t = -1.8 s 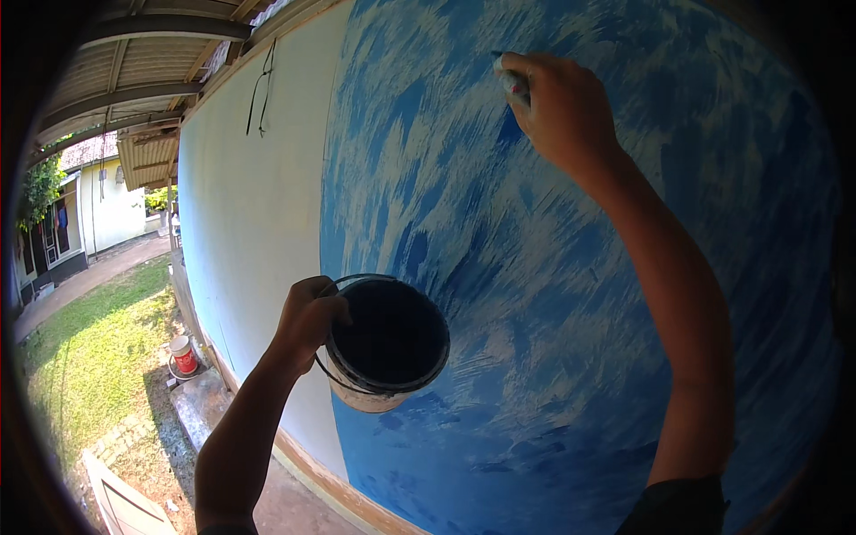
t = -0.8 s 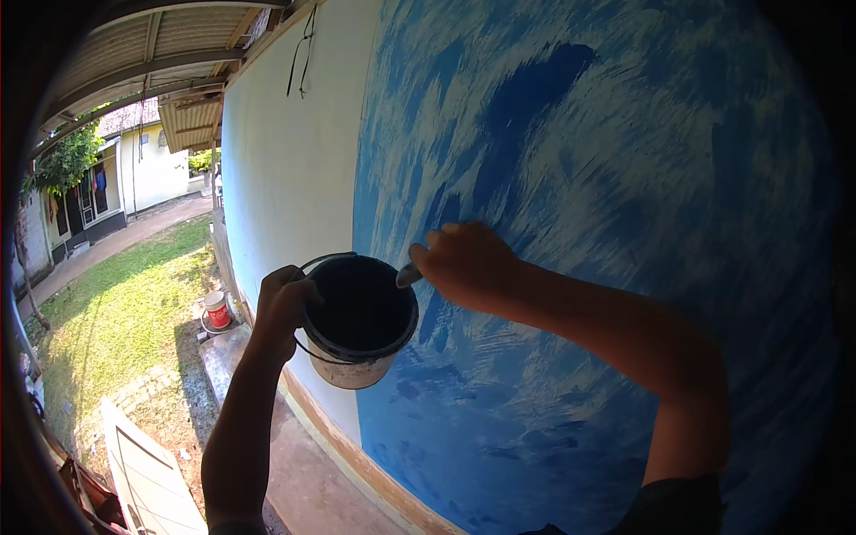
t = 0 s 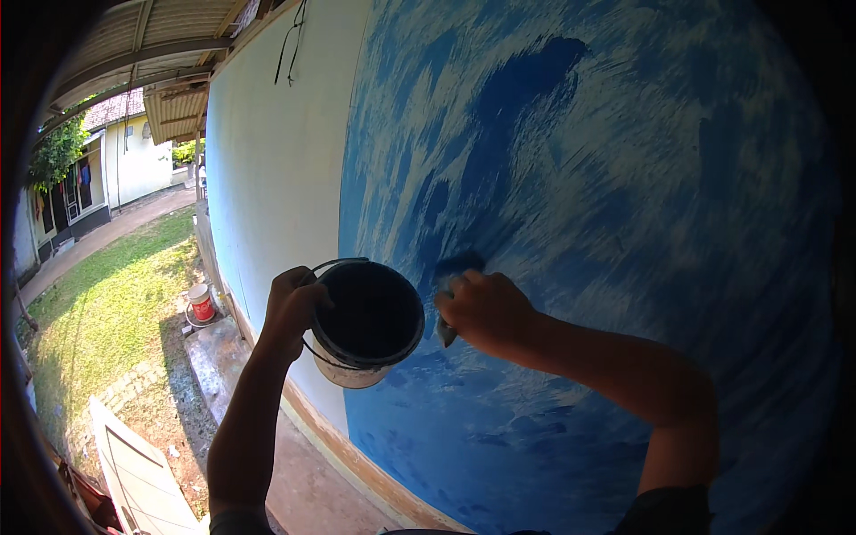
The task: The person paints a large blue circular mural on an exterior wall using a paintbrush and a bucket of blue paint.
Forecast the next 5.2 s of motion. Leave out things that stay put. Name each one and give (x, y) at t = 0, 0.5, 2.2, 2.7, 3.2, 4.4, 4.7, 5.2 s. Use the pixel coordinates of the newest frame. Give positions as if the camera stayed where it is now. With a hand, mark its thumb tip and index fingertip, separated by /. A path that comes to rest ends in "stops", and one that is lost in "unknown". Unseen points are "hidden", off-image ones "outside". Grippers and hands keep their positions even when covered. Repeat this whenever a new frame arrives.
white paint bucket with wire handle: (365, 321) (371, 312) (386, 345) (430, 285) (470, 301) (391, 216) (378, 222) (349, 231)
paintbrush with pale teal handle: (452, 292) (584, 77) (507, 278) (673, 88) (688, 112) (490, 64) outside (499, 34)
left hand: (324, 299)/(317, 296) (329, 290)/(319, 285) (350, 323)/(338, 317) (400, 238)/(395, 231) (442, 247)/(437, 242) (368, 162)/(367, 163) (352, 172)/(347, 170) (319, 187)/(318, 186)
right hand: (460, 289)/(465, 287) (579, 101)/(583, 91) (522, 268)/(525, 264) (661, 112)/(664, 102) (678, 132)/(674, 119) (491, 72)/(495, 66) outside (491, 42)/(496, 45)

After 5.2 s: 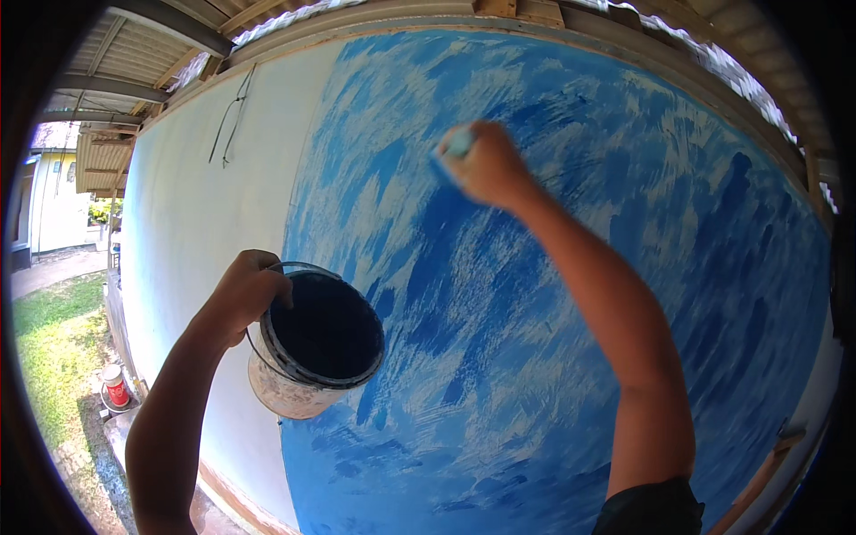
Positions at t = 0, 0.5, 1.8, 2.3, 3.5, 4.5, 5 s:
white paint bucket with wire handle: (317, 341) (293, 369) (247, 403) (250, 407) (266, 423) (299, 436) (312, 438)
paintbrush with pale teal handle: (449, 151) (357, 297) (372, 208) (372, 170) (367, 324) (334, 442) (324, 466)
left hand: (285, 297)/(283, 295) (265, 328)/(264, 326) (218, 372)/(214, 368) (217, 382)/(212, 376) (228, 406)/(216, 404) (260, 434)/(247, 435) (272, 442)/(259, 439)
right hand: (442, 158)/(445, 161) (364, 304)/(369, 299) (356, 234)/(369, 229) (365, 192)/(378, 192) (367, 329)/(373, 331) (344, 451)/(330, 441) (325, 469)/(310, 465)

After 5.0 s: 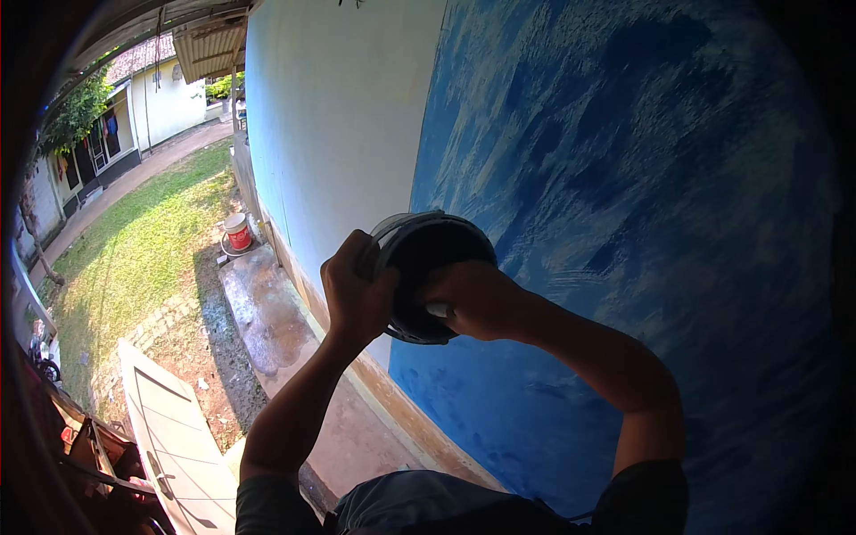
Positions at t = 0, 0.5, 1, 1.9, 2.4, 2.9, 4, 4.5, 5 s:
white paint bucket with wire handle: (431, 272) (435, 277) (442, 282) (440, 216) (398, 254) (372, 263) (352, 305) (358, 291) (365, 284)
paintbrush with pale teal handle: (435, 306) (469, 265) (461, 272) (488, 63) (439, 136) (463, 70) (471, 157) (441, 249) (465, 233)
left hand: (383, 270)/(369, 265) (393, 263)/(381, 263) (397, 263)/(387, 261) (416, 161)/(411, 167) (375, 220)/(371, 222) (340, 247)/(331, 246) (326, 291)/(316, 292) (324, 279)/(313, 281) (333, 273)/(320, 273)
right hand: (434, 310)/(420, 303) (457, 277)/(454, 270) (444, 288)/(443, 283) (481, 50)/(489, 51) (432, 146)/(434, 139) (453, 85)/(457, 79) (468, 167)/(467, 154) (447, 255)/(448, 247) (457, 248)/(463, 239)

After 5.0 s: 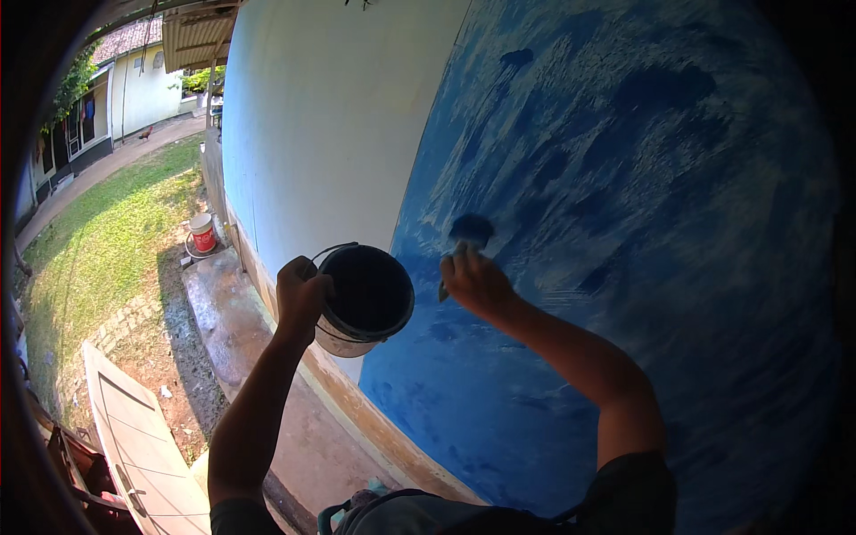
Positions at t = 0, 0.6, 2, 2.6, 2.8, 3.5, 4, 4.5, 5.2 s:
white paint bucket with wire handle: (362, 300) (368, 311) (416, 333) (432, 347) (439, 349) (433, 359) (443, 362) (451, 345) (426, 350)
paintbrush with pale teal handle: (461, 251) (481, 245) (487, 320) (507, 337) (596, 288) (604, 302) (557, 312) (524, 311) (550, 279)
left hand: (329, 287)/(315, 287) (333, 295)/(320, 294) (384, 319)/(373, 314) (404, 333)/(394, 329) (408, 335)/(395, 331) (406, 351)/(388, 350) (414, 355)/(395, 353) (420, 343)/(401, 345) (395, 350)/(378, 353)
right hand: (453, 265)/(460, 258) (469, 260)/(474, 247) (489, 331)/(488, 320) (514, 340)/(514, 337) (581, 297)/(581, 287) (583, 316)/(585, 308) (549, 325)/(549, 315) (529, 321)/(528, 312) (543, 294)/(544, 280)

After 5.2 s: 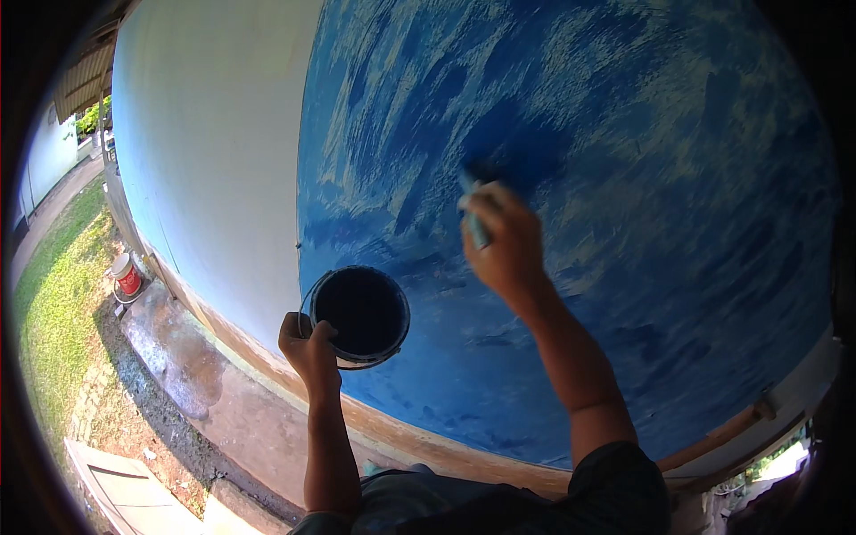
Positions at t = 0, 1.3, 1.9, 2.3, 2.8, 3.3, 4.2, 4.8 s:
white paint bucket with wire handle: (360, 318) (347, 329) (349, 330) (337, 327) (339, 330) (351, 342) (483, 303) (473, 308)
paintbrush with pale teal handle: (473, 203) (507, 164) (482, 179) (407, 262) (351, 346) (404, 321) (639, 225) (665, 217)
left hand: (326, 328)/(310, 338) (318, 344)/(302, 354) (318, 345)/(301, 356) (307, 348)/(290, 355) (313, 354)/(297, 356) (325, 355)/(308, 360) (441, 297)/(426, 295) (432, 308)/(416, 305)
right hand: (470, 222)/(467, 206) (486, 181)/(486, 172) (464, 201)/(461, 186) (406, 277)/(400, 266) (357, 359)/(342, 348) (402, 325)/(400, 318) (624, 248)/(633, 235) (641, 236)/(652, 215)

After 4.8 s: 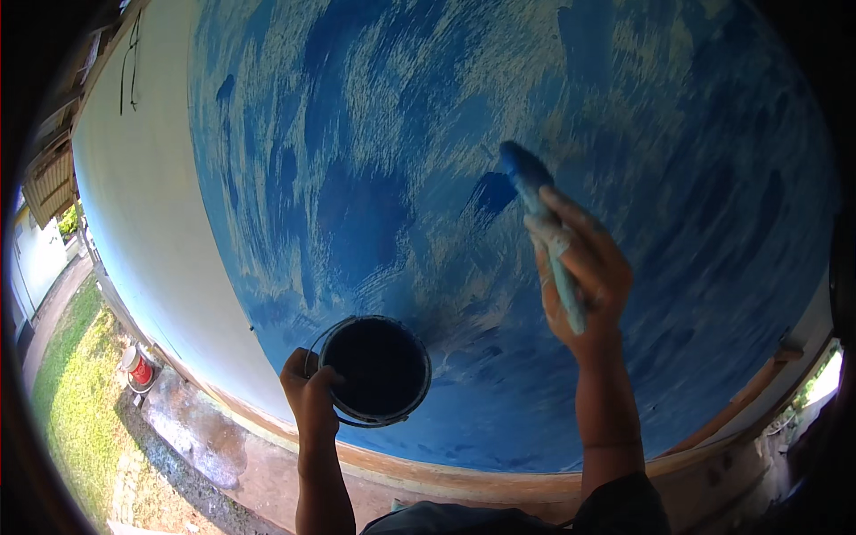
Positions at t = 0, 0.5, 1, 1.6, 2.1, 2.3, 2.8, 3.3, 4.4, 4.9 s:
white paint bucket with wire handle: (374, 369) (360, 378) (336, 378) (339, 384) (350, 387) (359, 389) (375, 397) (359, 397) (338, 398) (338, 394)
paintbrush with pale teal handle: (543, 225) (452, 331) (421, 365) (439, 361) (527, 334) (456, 372) (499, 353) (507, 352) (448, 356) (485, 311)
left hand: (335, 377)/(317, 377) (324, 382)/(304, 386) (305, 386)/(287, 389) (307, 389)/(288, 393) (316, 392)/(297, 395) (327, 391)/(306, 393) (342, 399)/(319, 399) (324, 401)/(306, 402) (309, 404)/(293, 407) (307, 402)/(291, 404)
right hand: (520, 258)/(516, 232) (450, 352)/(444, 337) (424, 377)/(421, 368) (433, 377)/(430, 368) (510, 347)/(512, 340) (456, 381)/(456, 373) (503, 360)/(504, 356) (498, 364)/(498, 361) (440, 367)/(440, 360) (455, 328)/(456, 318)

